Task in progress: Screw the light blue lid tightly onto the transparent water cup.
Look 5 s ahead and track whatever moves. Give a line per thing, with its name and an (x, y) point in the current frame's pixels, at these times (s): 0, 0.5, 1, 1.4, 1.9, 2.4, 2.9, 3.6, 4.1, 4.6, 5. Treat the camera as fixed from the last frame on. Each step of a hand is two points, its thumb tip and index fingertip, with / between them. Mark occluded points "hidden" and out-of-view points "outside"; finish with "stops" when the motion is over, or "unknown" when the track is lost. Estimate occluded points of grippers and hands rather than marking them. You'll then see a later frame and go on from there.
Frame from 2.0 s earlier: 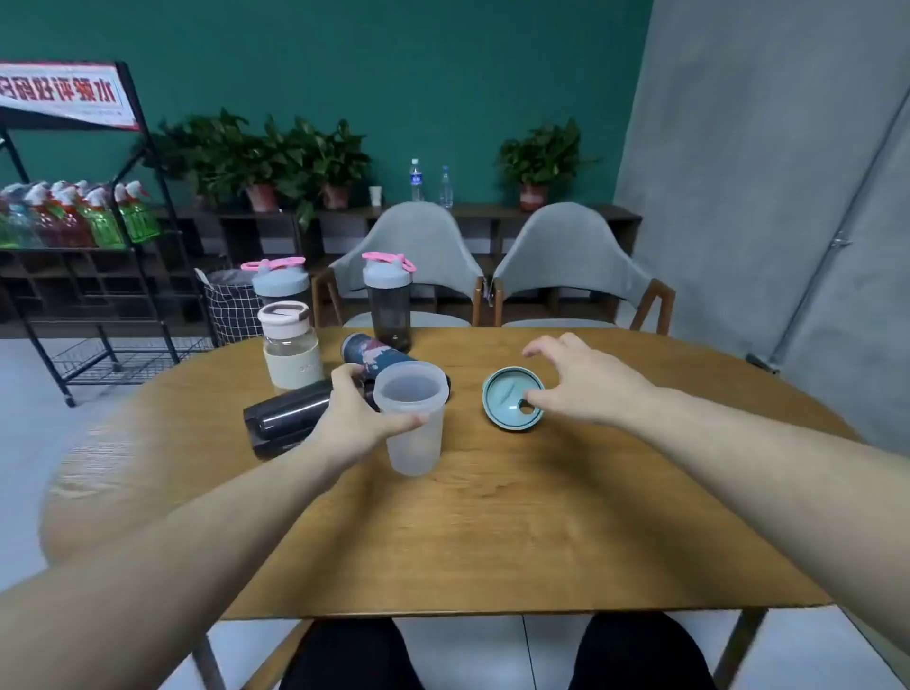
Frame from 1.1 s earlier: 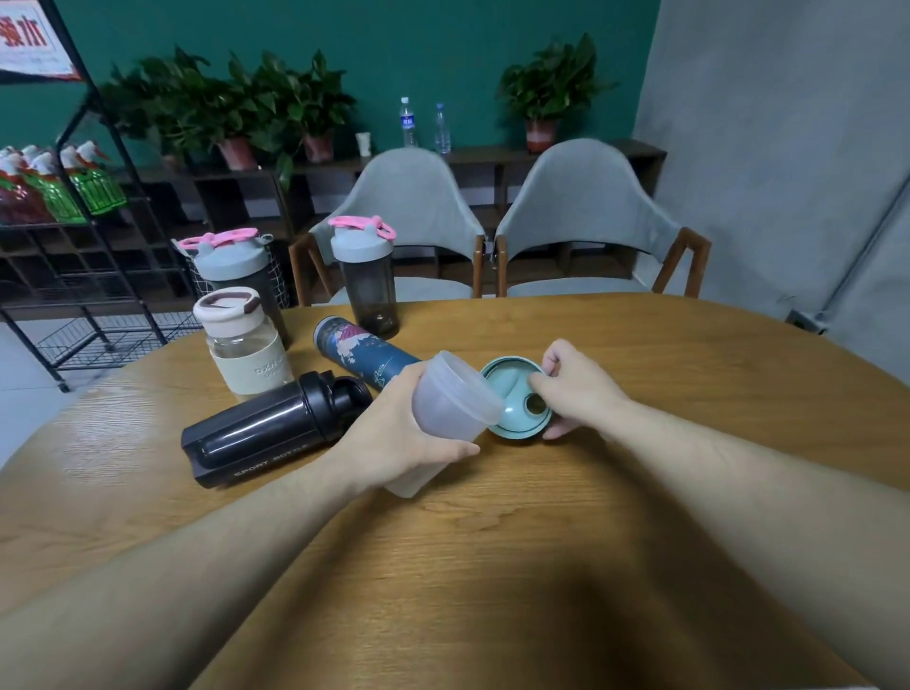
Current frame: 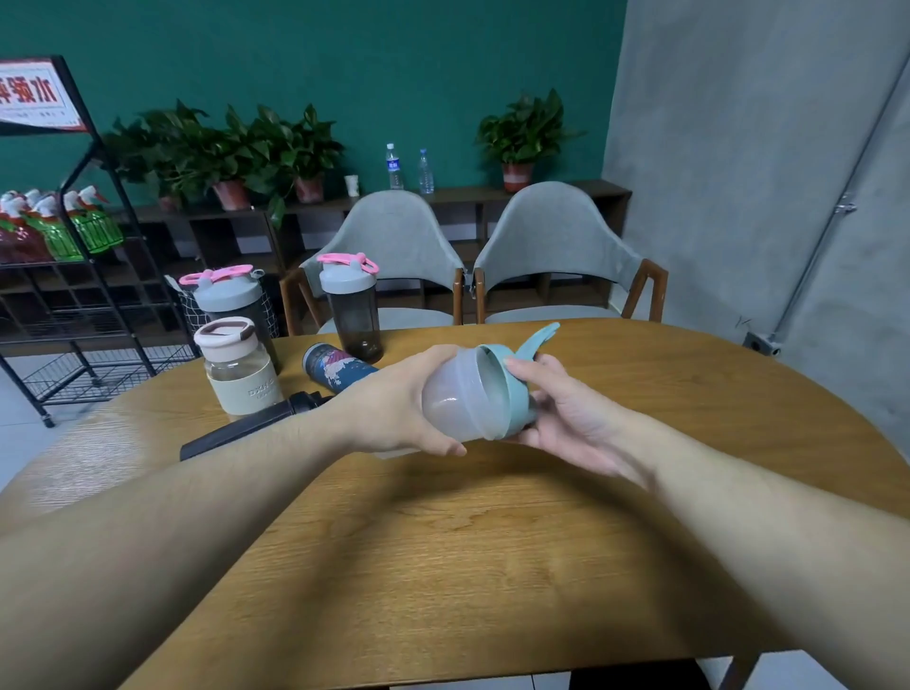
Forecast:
transparent plastic cup: (445, 405) (438, 405) (459, 403) (443, 413) (456, 406) (446, 404) (465, 390) (468, 392) (474, 398) (479, 406) (475, 410)
light blue lid: (510, 388) (500, 387) (515, 390) (502, 406) (510, 399) (513, 399) (533, 388) (540, 388) (540, 400) (541, 402) (535, 407)
left hand: (468, 453)/(471, 357) (462, 456)/(464, 346) (464, 441)/(489, 329) (463, 462)/(479, 350) (456, 443)/(474, 345) (452, 458)/(470, 352) (475, 452)/(488, 323) (468, 452)/(488, 324) (463, 448)/(483, 349) (470, 452)/(490, 357) (482, 468)/(500, 336)
right hand: (498, 368)/(502, 356) (476, 414)/(480, 343) (508, 329)/(488, 377) (495, 461)/(474, 343) (473, 392)/(490, 368) (480, 438)/(496, 352) (493, 424)/(514, 339) (502, 442)/(522, 340) (499, 406)/(519, 362) (499, 451)/(521, 357) (499, 461)/(517, 359)

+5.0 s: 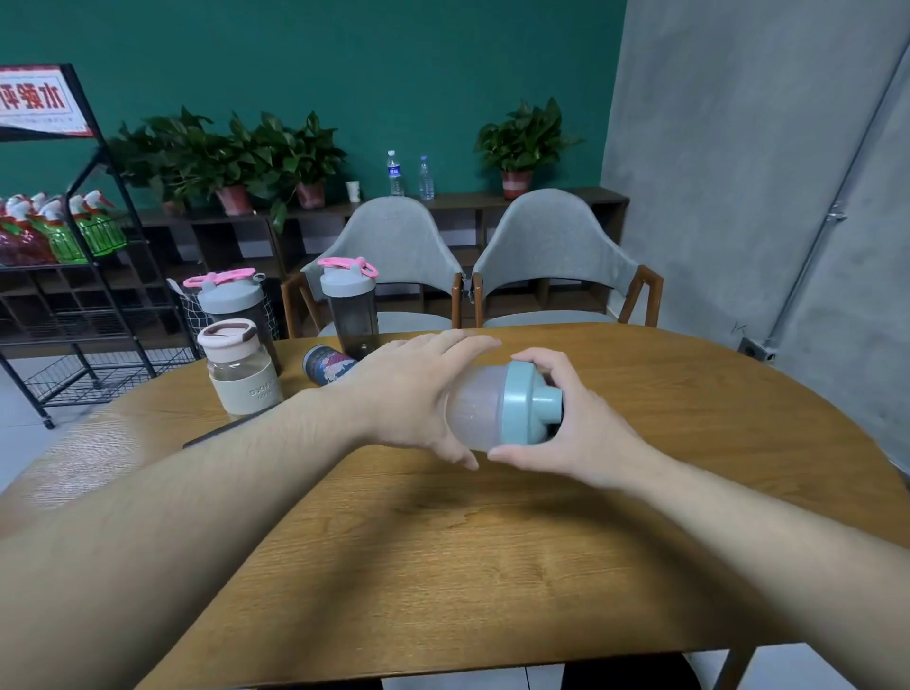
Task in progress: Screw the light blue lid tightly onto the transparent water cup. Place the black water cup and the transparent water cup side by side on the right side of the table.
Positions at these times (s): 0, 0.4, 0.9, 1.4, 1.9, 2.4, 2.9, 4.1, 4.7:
transparent plastic cup: (469, 408) (468, 423) (448, 412) (454, 394) (443, 418) (449, 438) (458, 456) (707, 338) (708, 338)
light blue lid: (526, 405) (520, 421) (499, 409) (488, 370) (477, 358) (468, 374) (470, 386) (719, 291) (723, 296)
black shaker cup: (233, 427) (233, 427) (233, 427) (233, 427) (233, 427) (282, 435) (297, 418) (653, 313) (663, 310)
left hand: (476, 465)/(494, 337) (470, 469)/(488, 370) (457, 462)/(462, 360) (487, 436)/(445, 358) (457, 450)/(433, 359) (318, 469)/(315, 371) (333, 447)/(325, 363) (674, 320)/(627, 281) (691, 320)/(635, 279)
right hand: (492, 457)/(510, 360) (491, 484)/(501, 368) (547, 393)/(535, 393) (497, 357)/(509, 317) (441, 380)/(485, 360) (434, 400)/(485, 371) (434, 419)/(489, 370) (693, 315)/(732, 290) (705, 330)/(749, 293)

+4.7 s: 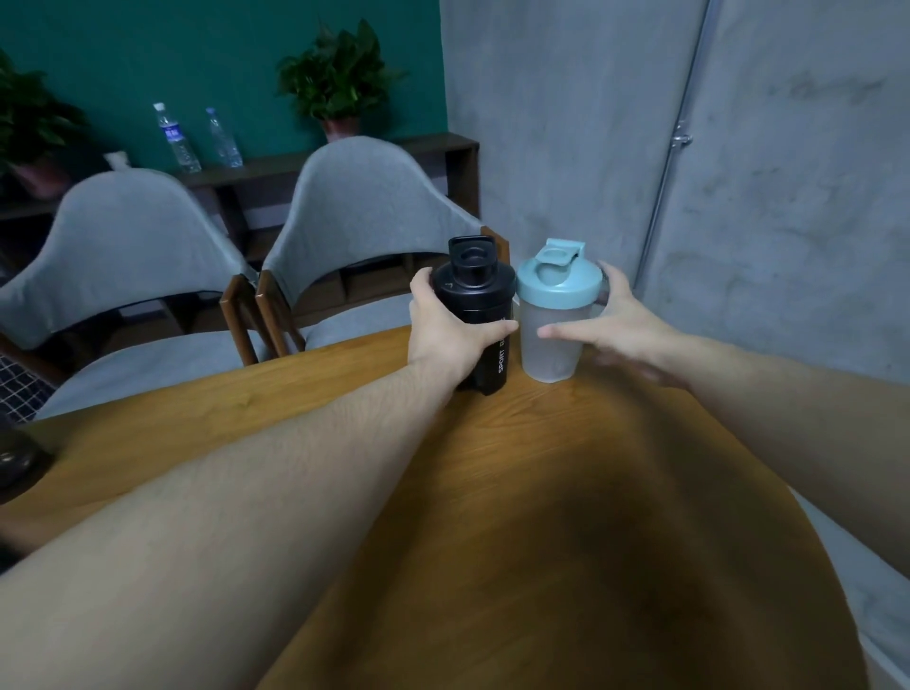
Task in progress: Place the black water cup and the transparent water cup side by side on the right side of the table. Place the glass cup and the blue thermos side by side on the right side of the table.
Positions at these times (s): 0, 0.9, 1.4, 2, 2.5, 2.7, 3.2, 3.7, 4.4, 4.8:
glass cup with white sleeve: outside outside outside outside outside outside (228, 477) (475, 401) (509, 386) (514, 381)
blue patterned thermos: outside outside outside outside outside (8, 538) (415, 461) (652, 366) (629, 348) (627, 348)
left hand: (518, 324)/(436, 268) outside outside outside outside outside (248, 566)/(160, 423) (529, 454)/(442, 357) (563, 426)/(485, 351) (572, 433)/(481, 352)
right hand: (541, 332)/(594, 262) (184, 600)/(204, 536) outside outside outside/(43, 483) outside/(65, 422) (338, 354)/(439, 285) (616, 291)/(660, 244) (603, 293)/(640, 253) (613, 307)/(667, 250)

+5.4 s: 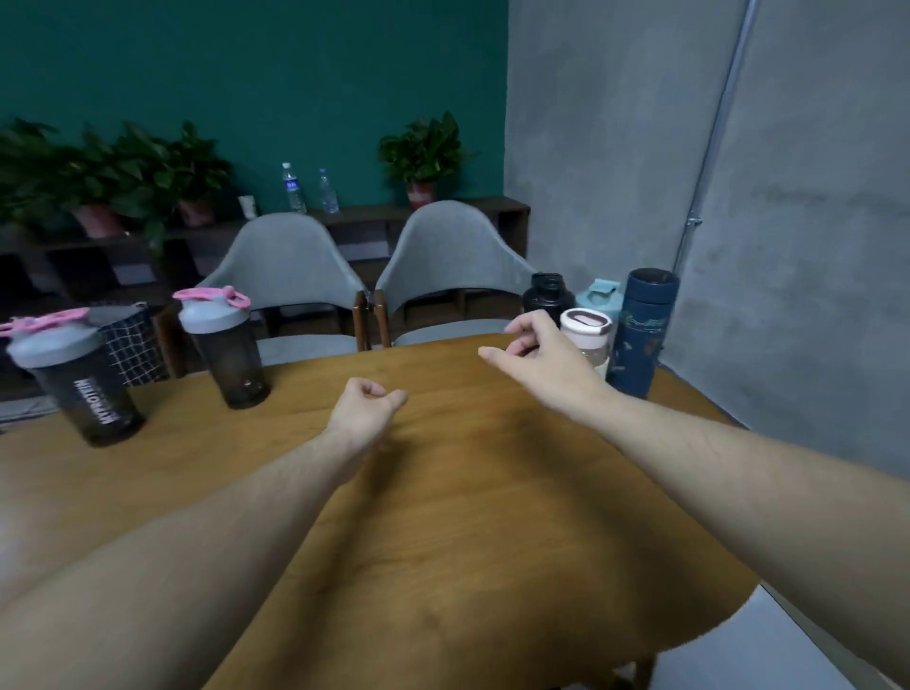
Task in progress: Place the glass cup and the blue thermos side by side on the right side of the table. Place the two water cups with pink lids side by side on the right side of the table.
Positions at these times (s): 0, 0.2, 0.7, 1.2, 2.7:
dark shaker with pink and grey lid, white lettering: (77, 377) (77, 377) (77, 377) (87, 369) (561, 390)
dark shaker with pink and grey lid: (226, 347) (226, 347) (226, 347) (232, 343) (669, 388)
left hand: (403, 389)/(386, 393) (300, 415)/(279, 426) (137, 395)/(33, 424) (132, 377)/(74, 387) (595, 425)/(549, 388)
right hand: (480, 346)/(504, 332) (377, 375)/(410, 344) (232, 386)/(295, 346) (200, 371)/(258, 339) (635, 413)/(680, 388)

